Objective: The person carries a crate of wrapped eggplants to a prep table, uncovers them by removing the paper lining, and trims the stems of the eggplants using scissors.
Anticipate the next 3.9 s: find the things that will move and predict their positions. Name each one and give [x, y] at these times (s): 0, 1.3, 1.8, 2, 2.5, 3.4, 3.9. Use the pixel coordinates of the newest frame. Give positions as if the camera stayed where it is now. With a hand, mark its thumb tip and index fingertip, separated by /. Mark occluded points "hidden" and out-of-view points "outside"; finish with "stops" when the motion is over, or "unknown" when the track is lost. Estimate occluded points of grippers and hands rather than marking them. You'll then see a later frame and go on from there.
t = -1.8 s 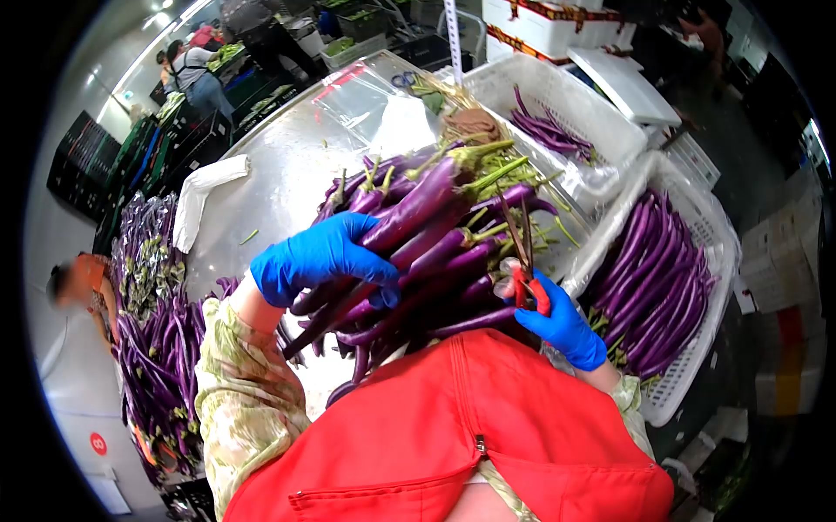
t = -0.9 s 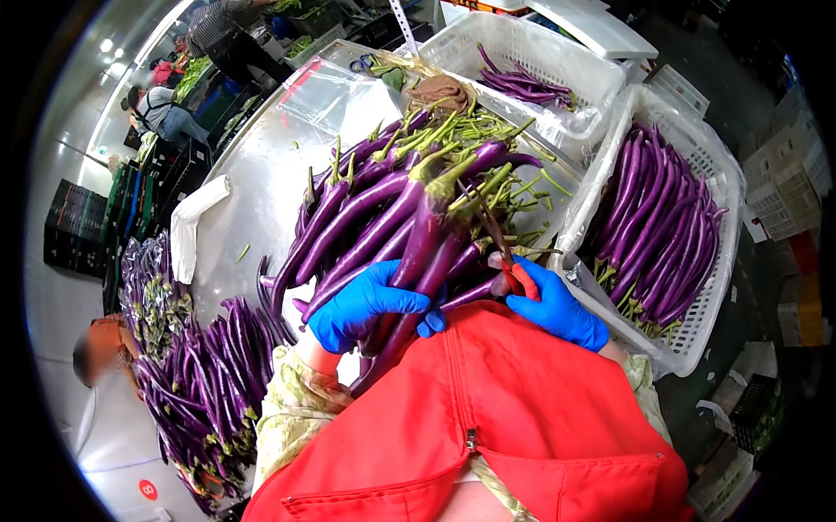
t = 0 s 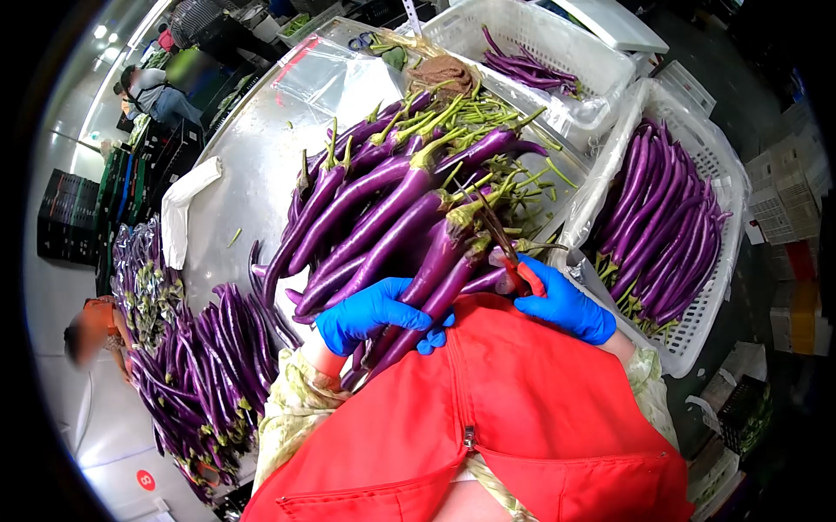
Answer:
red-handled scissors: [508, 252] [535, 186] [558, 181] [567, 190] [549, 204] [557, 212] [482, 188]
bunch of long purple eggplants: hidden [324, 231] [324, 231] [330, 225] [345, 222] [347, 191] [340, 203]
left hand: [430, 324]/[447, 314] [203, 385]/[210, 367] [270, 204]/[283, 196] [309, 226]/[312, 213] [340, 238]/[320, 191] [335, 195]/[327, 174] [296, 213]/[290, 188]
right hand: [520, 303]/[499, 260] [515, 236]/[515, 198] [532, 218]/[539, 183] [544, 226]/[551, 193] [521, 243]/[528, 209] [532, 252]/[539, 219] [459, 237]/[469, 194]

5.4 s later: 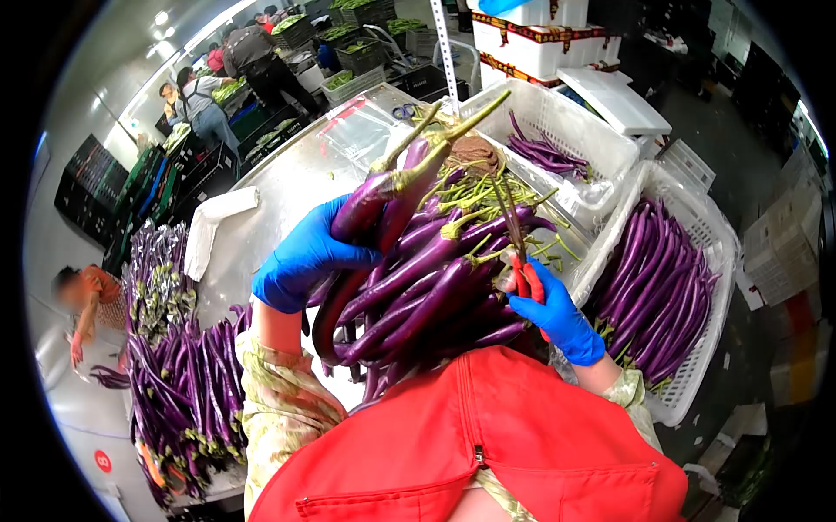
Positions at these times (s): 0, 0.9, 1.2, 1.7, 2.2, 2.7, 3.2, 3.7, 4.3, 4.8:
red-handled scissors: [520, 254] [515, 253] [533, 272] [502, 290] [488, 277] [496, 284] [546, 253] [512, 232] [549, 240] [577, 267]
bunch of long purple eggplants: [362, 235] [397, 264] [382, 262] [385, 271] [388, 278] [396, 282] [211, 259] [164, 377] hidden hidden
left hand: [379, 264]/[389, 202] [419, 286]/[420, 245] [395, 265]/[387, 234] [408, 276]/[405, 238] [412, 279]/[413, 240] [419, 284]/[422, 249] [222, 247]/[202, 228] [152, 409]/[150, 397] [148, 365]/[148, 359] [344, 262]/[343, 250]
right hand: [512, 300]/[514, 258] [510, 293]/[505, 264] [524, 314]/[518, 285] [512, 328]/[499, 300] [501, 316]/[486, 282] [504, 317]/[493, 297] [526, 285]/[529, 255] [501, 272]/[502, 239] [525, 280]/[527, 248] [554, 297]/[561, 267]

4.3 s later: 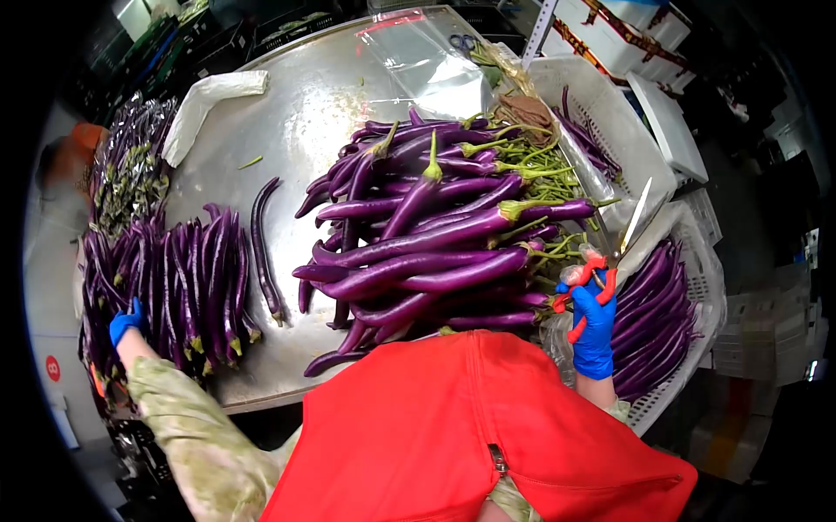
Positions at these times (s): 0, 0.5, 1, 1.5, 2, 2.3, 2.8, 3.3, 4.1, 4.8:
red-handled scissors: [614, 258] [616, 288] [606, 274] [613, 280] [579, 274] [581, 277] [543, 246] [530, 249] [538, 242] [573, 240]
bunch of long purple eggplants: [355, 196] [358, 188] [352, 167] [399, 185] [445, 238] [447, 234] [398, 213] [406, 230] [409, 238] [174, 211]
left hand: [102, 270]/[102, 261] [367, 191]/[366, 175] [372, 142]/[361, 121] [455, 188]/[450, 145] [504, 242]/[495, 205] [481, 238]/[484, 189] [434, 214]/[455, 173] [441, 226]/[454, 185] [459, 237]/[474, 202] [102, 224]/[101, 199]
right hand: [577, 288]/[587, 254] [588, 309]/[600, 281] [578, 295]/[586, 266] [583, 298]/[587, 276] [550, 305]/[561, 270] [555, 309]/[569, 273] [551, 285]/[555, 243] [536, 282]/[540, 247] [544, 279]/[538, 251] [551, 275]/[552, 245]

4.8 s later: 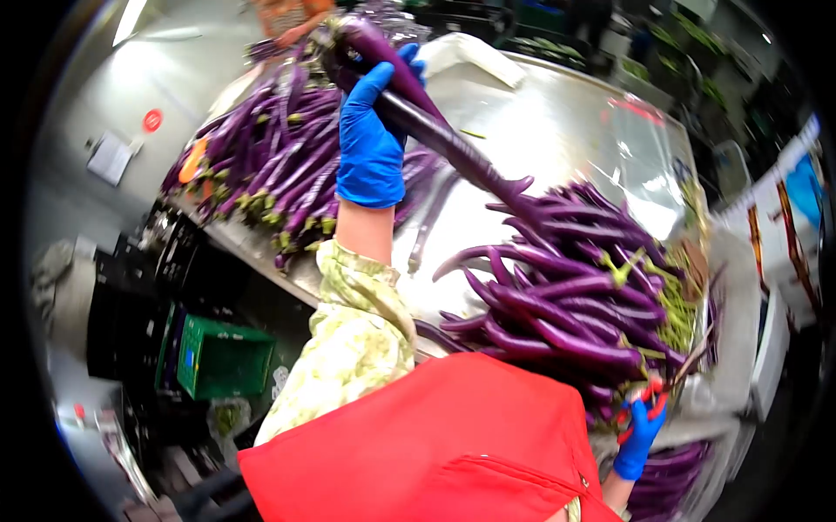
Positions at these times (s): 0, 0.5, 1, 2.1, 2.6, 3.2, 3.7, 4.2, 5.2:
red-handled scissors: [669, 385] [663, 371] [682, 409] [643, 398] [661, 370] [650, 339] [638, 323] [633, 324] [688, 379]
bunch of long purple eggplants: [418, 117] [328, 164] [328, 164] hidden hidden hidden hidden hidden hidden
bunch of long purple eggplants: hidden hidden [602, 295] [569, 282] [604, 281] [599, 282] [569, 211] [450, 187] [368, 162]
left hand: [382, 68]/[386, 51] [291, 170]/[304, 165] [562, 310]/[570, 260] [563, 298]/[567, 279] [591, 301]/[607, 276] [589, 301]/[600, 277] [565, 223]/[563, 197] [450, 206]/[479, 200] [369, 177]/[396, 162]
right hand: [637, 399]/[652, 378] [633, 387]/[650, 364] [654, 410]/[673, 392] [610, 407]/[634, 384] [648, 401]/[667, 370] [640, 365]/[652, 342] [616, 354]/[617, 325] [618, 350]/[611, 326] [662, 397]/[666, 366]

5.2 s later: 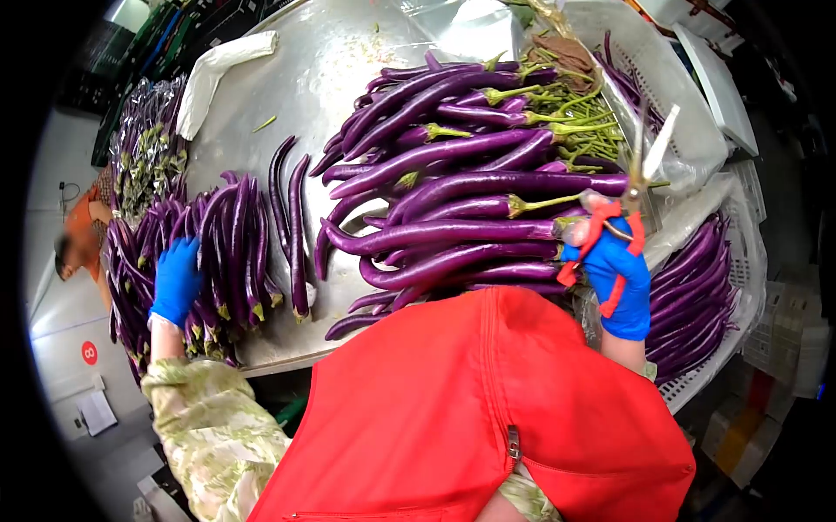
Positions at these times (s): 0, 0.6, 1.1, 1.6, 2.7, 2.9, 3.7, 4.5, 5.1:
red-handled scissors: [631, 198] [643, 257] [610, 228] [613, 231] [553, 240] [564, 264] [589, 226] [660, 264] [631, 247]
bunch of long purple eggplants: [438, 224] [446, 227] [460, 220] [410, 218] [408, 217] [367, 189] hidden hidden hidden
bunch of long purple eggplants: [405, 104] [405, 104] [405, 104] [405, 104] [405, 104] hidden hidden [449, 81] [439, 81]
left hand: [195, 268]/[200, 237] [431, 257]/[450, 221] [460, 241]/[458, 207] [442, 241]/[424, 183] [443, 222]/[451, 176] [383, 191]/[363, 138] [156, 270]/[159, 257] [462, 100]/[466, 72] [445, 92]/[445, 64]
right hand: [607, 245]/[592, 198] [615, 282]/[616, 248] [589, 263]/[587, 230] [585, 270]/[586, 236] [536, 283]/[534, 259] [544, 279]/[540, 251] [560, 264]/[561, 225] [630, 281]/[637, 254] [601, 272]/[605, 243]

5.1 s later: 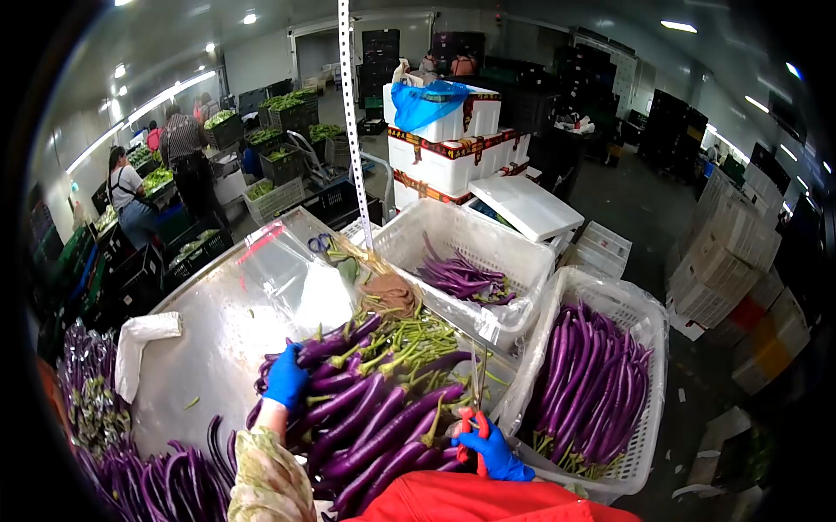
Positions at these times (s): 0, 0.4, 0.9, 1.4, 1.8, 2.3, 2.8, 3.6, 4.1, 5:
red-handled scissors: [475, 407] [434, 421] [426, 442] [428, 432] [422, 447] [413, 441] [419, 441] [437, 405] [449, 407] [452, 402]
bunch of long purple eggplants: [303, 359] [279, 399] [290, 438] [311, 454] [328, 470] [326, 466] [330, 464] hidden hidden hidden
long purple eggplant: hidden hidden [321, 352] [321, 352] [321, 352] [321, 352] [321, 352] [321, 352] [321, 352] [336, 344]
left hand: [307, 369]/[300, 348] [272, 417]/[265, 382] [286, 456]/[279, 422] [309, 466]/[309, 433] [327, 476]/[333, 443] stops
right hand: [459, 437]/[457, 417] [437, 459]/[427, 429] [440, 473]/[428, 445] [439, 457]/[433, 438] [442, 463]/[420, 442] [428, 467]/[413, 442] [436, 466]/[425, 439] [435, 441]/[433, 412] [436, 441]/[435, 416] [436, 431]/[434, 408]

